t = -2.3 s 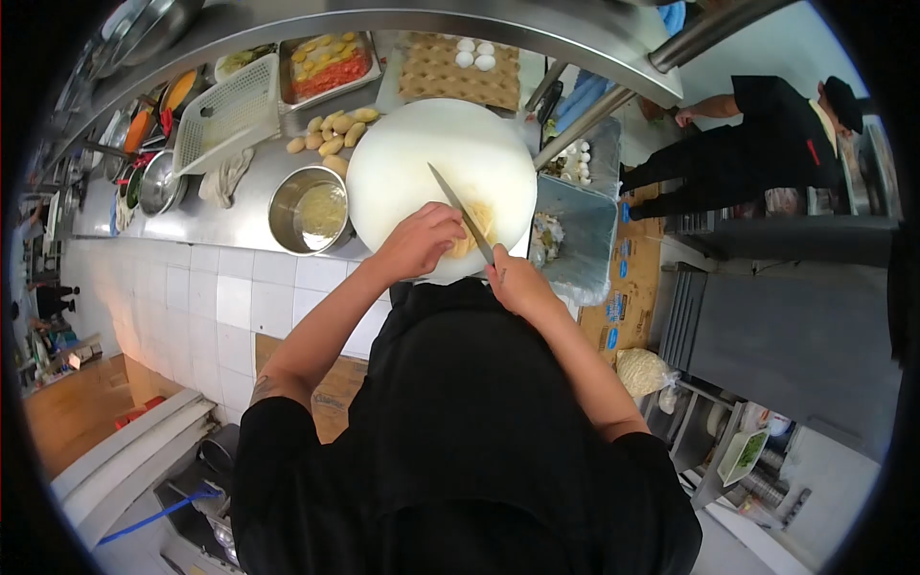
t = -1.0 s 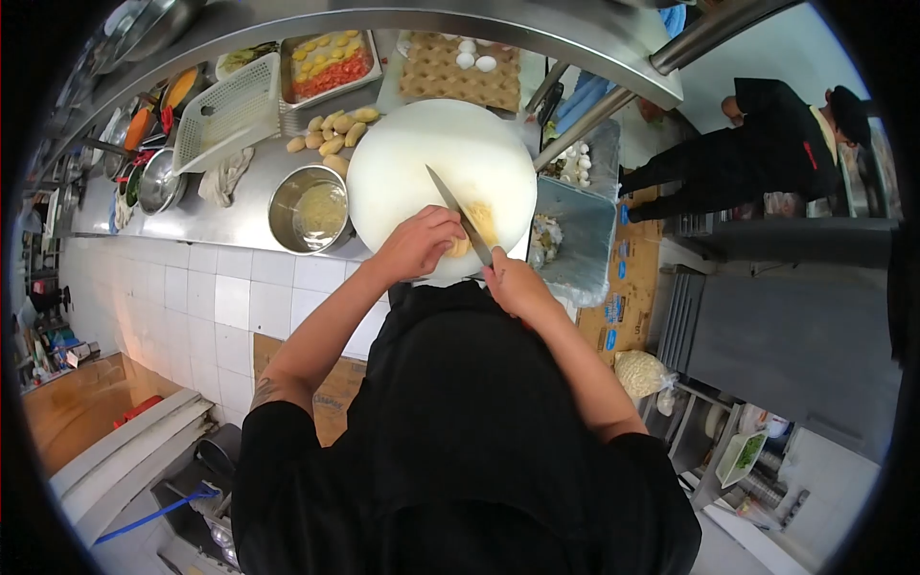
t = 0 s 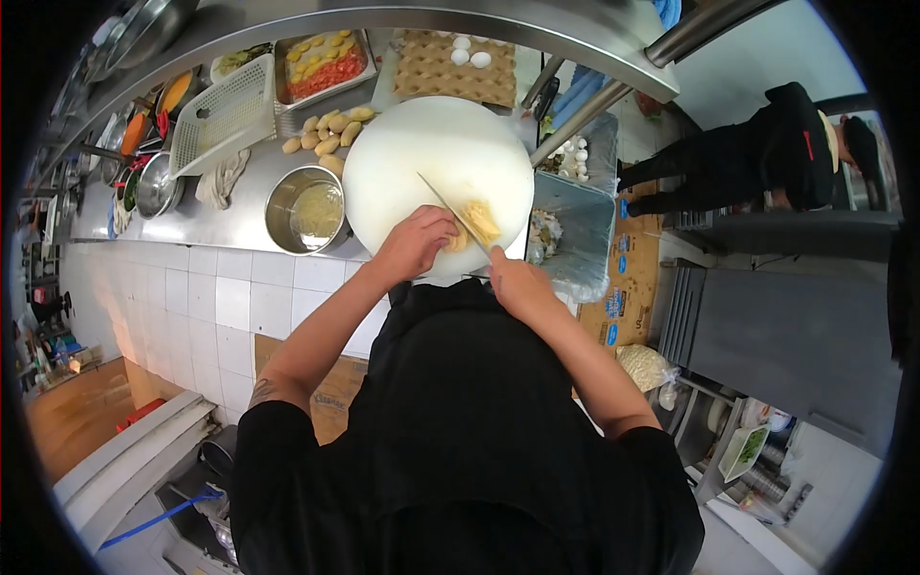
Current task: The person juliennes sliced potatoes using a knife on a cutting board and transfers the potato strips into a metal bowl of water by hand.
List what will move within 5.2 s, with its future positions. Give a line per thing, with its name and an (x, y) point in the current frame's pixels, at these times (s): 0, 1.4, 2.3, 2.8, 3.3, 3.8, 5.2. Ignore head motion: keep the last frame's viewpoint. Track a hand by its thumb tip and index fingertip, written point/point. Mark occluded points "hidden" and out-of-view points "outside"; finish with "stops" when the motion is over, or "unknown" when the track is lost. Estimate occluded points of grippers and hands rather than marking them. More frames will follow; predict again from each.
red-handled chef's knife: (459, 217) (464, 227) (456, 219) (461, 228) (453, 219) (475, 206) (455, 224)

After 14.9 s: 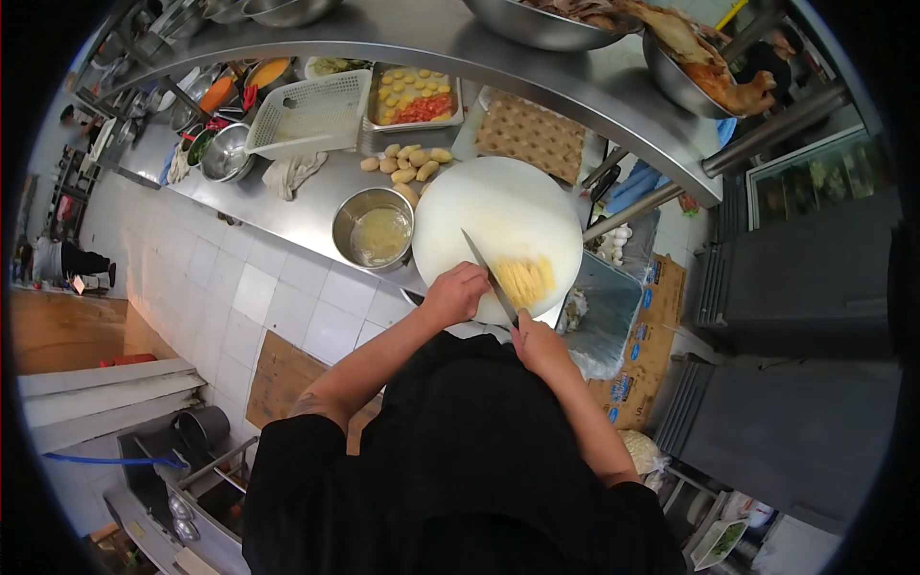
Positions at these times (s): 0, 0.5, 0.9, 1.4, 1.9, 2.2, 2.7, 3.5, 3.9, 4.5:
red-handled chef's knife: (494, 285) (497, 289) (491, 281) (491, 284) (493, 287) (490, 287) (492, 287) (488, 287) (504, 282) (536, 304)
left hand: (478, 289)/(484, 289) (476, 291)/(482, 290) (477, 290)/(481, 289) (475, 291)/(479, 290) (476, 291)/(480, 289) (476, 291)/(478, 290) (476, 291)/(478, 290) (474, 293)/(475, 290) (477, 291)/(480, 286) (518, 322)/(538, 299)
right hand: (509, 328)/(521, 323) (517, 335)/(527, 331) (514, 329)/(524, 325) (512, 330)/(523, 327) (515, 334)/(525, 328) (512, 333)/(522, 328) (510, 333)/(521, 329) (508, 332)/(518, 328) (525, 328)/(536, 323) (552, 350)/(566, 336)

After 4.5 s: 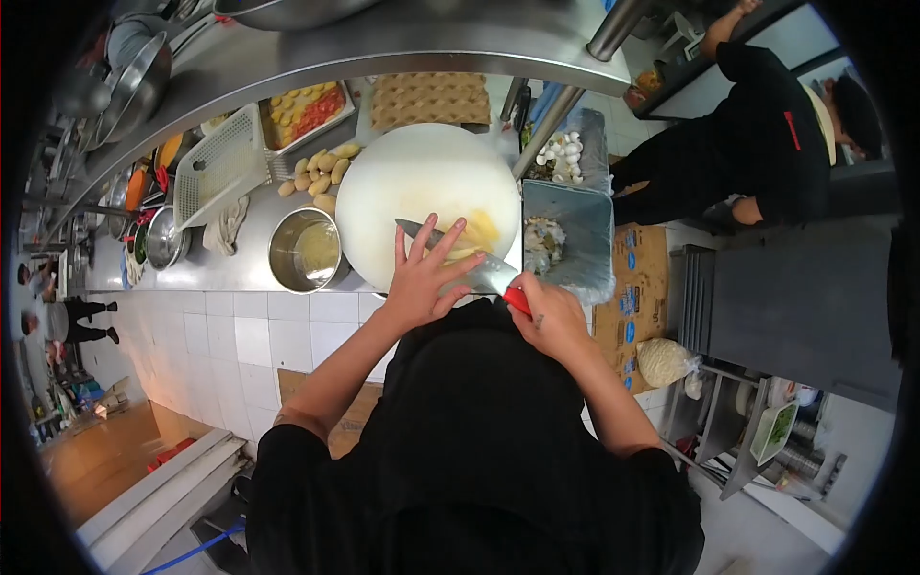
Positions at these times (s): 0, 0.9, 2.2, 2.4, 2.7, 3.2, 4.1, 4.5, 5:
red-handled chef's knife: (477, 266) (578, 283) (539, 248) (539, 248) (542, 240) (548, 245) (552, 243) stops
bunch of julienned potato: (463, 239) (461, 246) (292, 230) (286, 231) (282, 228) (284, 230) (310, 254) (321, 250) (319, 258)
left hand: (469, 289)/(480, 258) (438, 263)/(474, 258) (300, 240)/(294, 217) (292, 240)/(286, 216) (286, 237)/(280, 214) (283, 234)/(277, 211) (292, 237)/(289, 219) (314, 272)/(318, 246) (307, 255)/(312, 235)
right hand: (512, 307)/(520, 288) (607, 340)/(615, 324) (573, 312)/(581, 293) (574, 310)/(582, 291) (579, 304)/(585, 285) (580, 310)/(587, 291) stops

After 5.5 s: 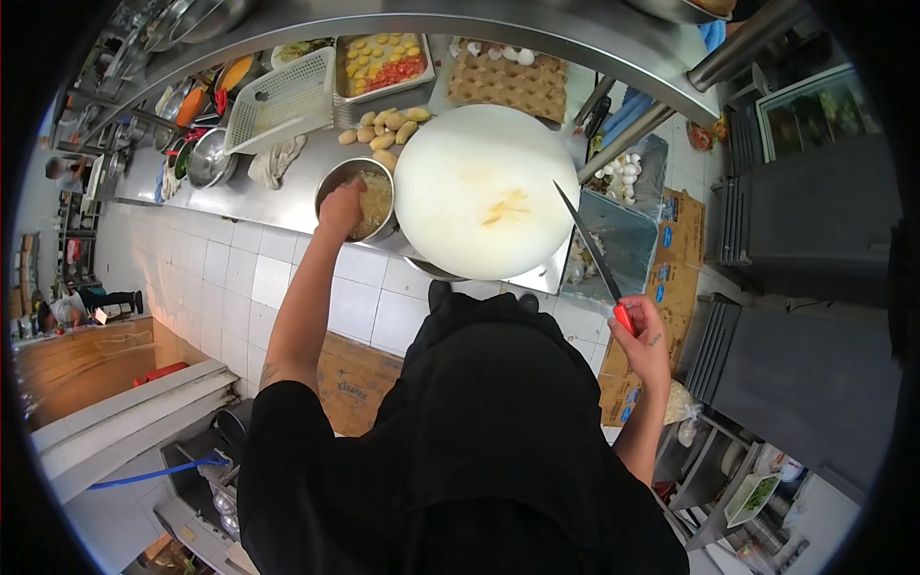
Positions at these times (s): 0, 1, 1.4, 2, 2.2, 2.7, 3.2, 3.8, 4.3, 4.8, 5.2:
red-handled chef's knife: (595, 249) (595, 247) (601, 249) (589, 255) (581, 256) (570, 258) (545, 262) (497, 240) (408, 220) (441, 217) (507, 244)
small clump of potato strips: (506, 208) (506, 208) (506, 208) (506, 208) (506, 208) (506, 208) (502, 214) (470, 194) (367, 199) hidden hidden
left hand: (357, 213)/(367, 194) (354, 210)/(369, 181) (369, 205)/(375, 174) (351, 195)/(358, 183) (343, 182)/(344, 175) (452, 200)/(472, 187) (481, 223)/(496, 198) (461, 206)/(466, 185) (375, 220)/(362, 185) (358, 220)/(358, 209) (356, 140)/(357, 130)
right hand: (611, 321)/(620, 304) (609, 319)/(619, 302) (614, 321)/(624, 304) (599, 309)/(599, 298) (592, 306)/(590, 299) (584, 298)/(578, 302) (556, 299)/(552, 306) (519, 280)/(527, 282) (424, 244)/(433, 242) (460, 266)/(464, 261) (513, 296)/(518, 293)

